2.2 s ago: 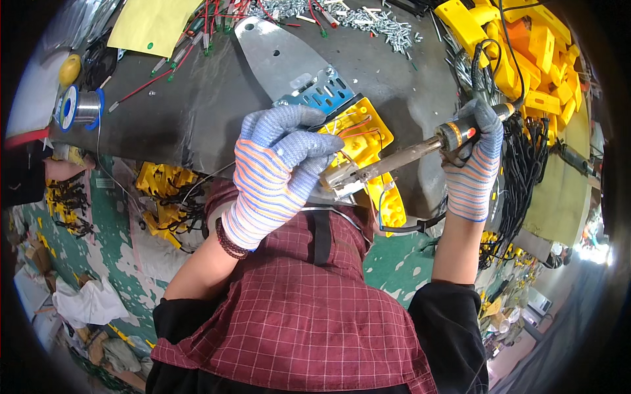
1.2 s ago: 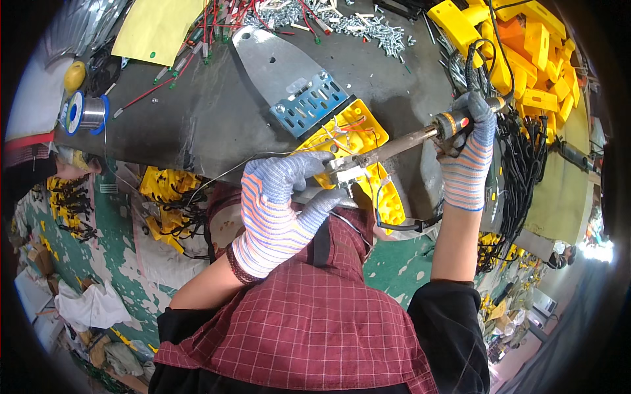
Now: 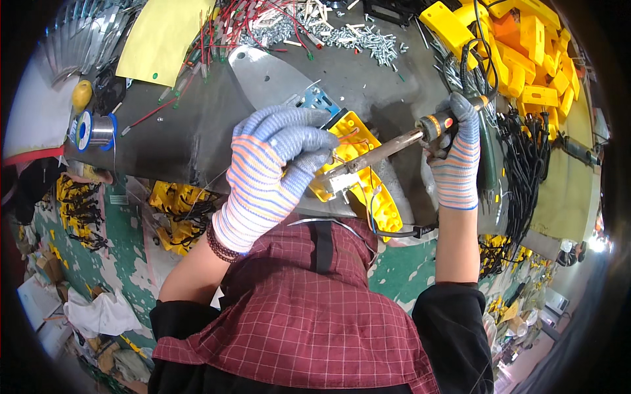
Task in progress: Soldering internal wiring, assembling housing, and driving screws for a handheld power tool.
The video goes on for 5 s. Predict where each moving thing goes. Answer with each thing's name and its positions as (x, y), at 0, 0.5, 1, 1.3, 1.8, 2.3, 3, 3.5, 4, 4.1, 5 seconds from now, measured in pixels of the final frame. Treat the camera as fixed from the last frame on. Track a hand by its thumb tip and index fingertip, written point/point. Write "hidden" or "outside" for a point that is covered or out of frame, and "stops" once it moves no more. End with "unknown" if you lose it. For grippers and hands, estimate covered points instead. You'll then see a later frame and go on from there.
soldering iron: (414, 135) (418, 140) (426, 143) (426, 144) (432, 143) (421, 138) (427, 157) (424, 149) (427, 145) (422, 146) (419, 150)
left hand: (320, 152)/(321, 135) (317, 166)/(320, 158) (320, 167)/(324, 160) (320, 168)/(323, 158) (320, 171)/(329, 166) (321, 174)/(328, 168) (320, 173)/(327, 167) (318, 175)/(326, 171) stops
right hand: (459, 97)/(455, 106) (464, 100)/(458, 105) (470, 104)/(463, 103) (472, 107)/(463, 106) (472, 106)/(464, 108) (460, 104)/(458, 109) (470, 114)/(462, 116) (470, 111)/(461, 112) (471, 110)/(459, 110) (468, 110)/(458, 111) (465, 126)/(455, 117)

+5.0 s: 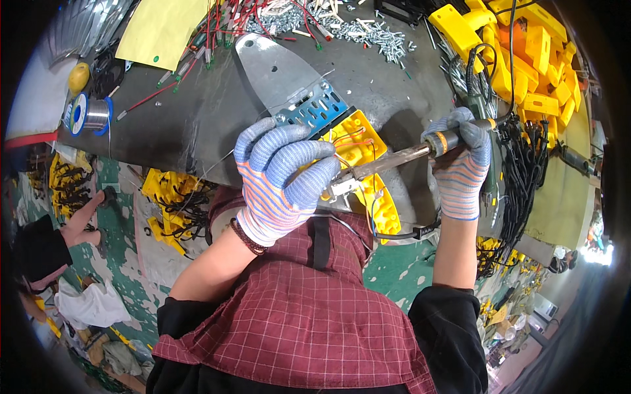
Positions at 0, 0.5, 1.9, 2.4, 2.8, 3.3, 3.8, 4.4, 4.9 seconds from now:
soldering iron: (422, 149) (421, 151) (420, 150) (418, 149) (426, 163) (425, 155) (431, 154) (442, 158) (443, 137)
strand of solder wire: (222, 161) (222, 160) hidden hidden hidden hidden hidden (241, 142) (241, 142)
left hand: (321, 170)/(332, 167) (321, 173)/(333, 168) (335, 166)/(332, 161) (335, 165)/(335, 159) (331, 163)/(330, 156) (333, 166)/(334, 157) (333, 167)/(332, 160) (304, 206)/(304, 170) (330, 200)/(323, 166)
right hand: (469, 127)/(459, 118) (468, 128)/(458, 118) (470, 130)/(461, 121) (467, 127)/(458, 121) (478, 137)/(467, 129) (477, 136)/(469, 124) (481, 132)/(468, 124) (493, 137)/(480, 127) (486, 123)/(476, 115)

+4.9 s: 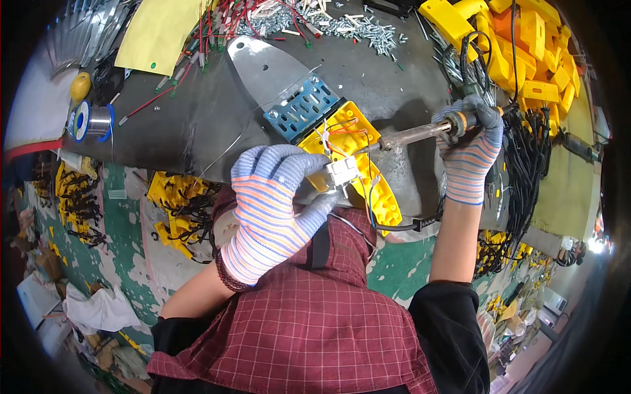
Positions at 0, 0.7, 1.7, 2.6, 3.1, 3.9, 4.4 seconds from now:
soldering iron: (440, 128) (438, 128) (409, 121) (410, 125) stops
thin red wire with white sleeve: (329, 146) (329, 146) (326, 155) (333, 154) (334, 157) (333, 158) hidden
left hand: (325, 195)/(316, 160) (326, 189)/(316, 163) (307, 157)/(317, 145) (323, 148)/(321, 135) (328, 149)/(324, 137) (328, 148)/(322, 134) (327, 154)/(322, 139)
right hand: (482, 110)/(471, 103) (481, 104)/(464, 98) (449, 88)/(439, 89) (451, 90)/(441, 91) (457, 92)/(450, 91) (456, 95)/(447, 93) (455, 94)/(442, 96)

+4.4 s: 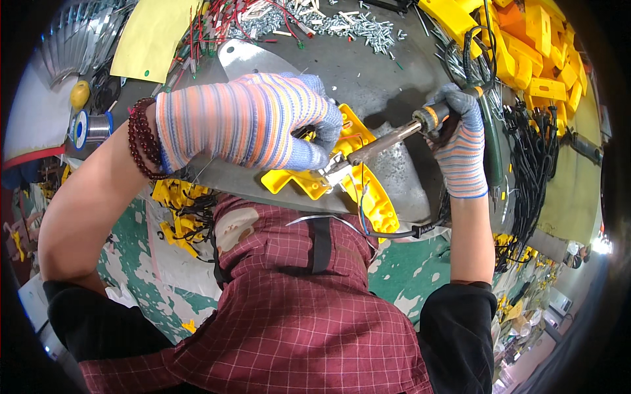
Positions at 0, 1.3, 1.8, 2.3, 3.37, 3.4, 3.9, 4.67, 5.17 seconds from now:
soldering iron: (413, 126) (413, 127) (420, 125) (413, 120) (414, 121) (414, 121) (416, 124) (419, 108) (436, 107)
left hand: (318, 161)/(314, 145) (318, 162)/(314, 146) (321, 162)/(316, 147) (322, 162)/(315, 147) (322, 162)/(317, 147) (321, 162)/(317, 147) (319, 163)/(317, 151) (335, 101)/(324, 88) (186, 203)/(178, 182)
right hand: (458, 92)/(443, 95) (455, 91)/(443, 90) (463, 92)/(453, 91) (451, 86)/(440, 89) (451, 86)/(443, 90) (451, 86)/(443, 90) (453, 88)/(444, 91) (456, 77)/(447, 84) (467, 89)/(461, 86)

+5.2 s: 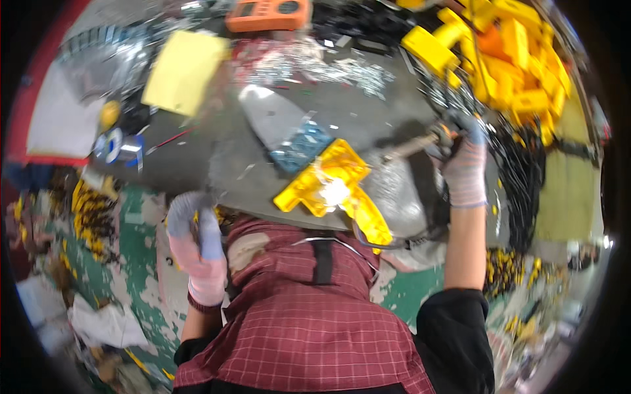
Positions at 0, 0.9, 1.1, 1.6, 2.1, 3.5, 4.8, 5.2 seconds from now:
soldering iron: (428, 140) (412, 151) (411, 151) (407, 147) (405, 148) (403, 150) (473, 144) (459, 150)
black power cord with blue and brown leads: (411, 243) (411, 243) (411, 243) (411, 243) (411, 243) (411, 243) (421, 233) (400, 216)
strand of solder wire: hidden (296, 134) (305, 129) (303, 182) (326, 192) (331, 192) hidden hidden
left hand: (218, 216)/(212, 198) (285, 163)/(271, 145) (289, 140)/(286, 122) (281, 187)/(282, 170) (302, 203)/(305, 188) (304, 196)/(311, 185) (375, 165)/(372, 155) (359, 113)/(365, 122)
right hand: (454, 121)/(449, 119) (446, 120)/(436, 126) (444, 118)/(436, 128) (438, 114)/(432, 124) (435, 115)/(430, 127) (433, 118)/(426, 122) (499, 120)/(490, 122) (489, 121)/(478, 122)

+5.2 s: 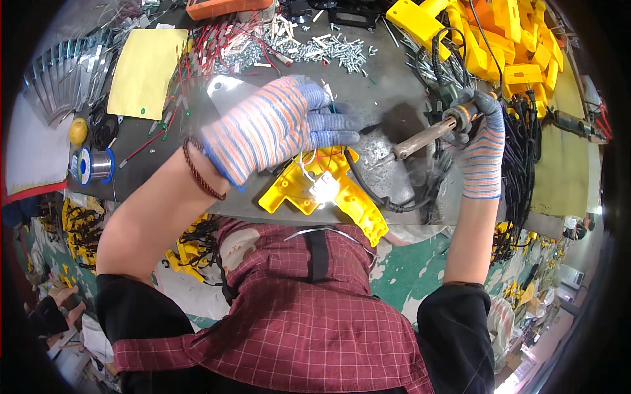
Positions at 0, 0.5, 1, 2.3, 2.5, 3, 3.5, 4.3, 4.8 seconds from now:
soldering iron: (447, 124) (401, 130) (396, 131) (391, 128) (389, 128) (391, 127) (392, 130) (442, 112) outside
left hand: (332, 94)/(341, 104) (337, 122)/(343, 117) (324, 162)/(331, 154) (320, 169)/(326, 152) (321, 171)/(326, 151) (325, 178)/(328, 151) (327, 181)/(326, 150) (327, 181)/(328, 150) (327, 192)/(328, 159)
right hand: (477, 92)/(466, 94) (435, 95)/(426, 102) (426, 95)/(419, 101) (419, 92)/(414, 102) (418, 91)/(414, 101) (417, 94)/(411, 101) (420, 93)/(414, 100) (468, 76)/(458, 83) outside

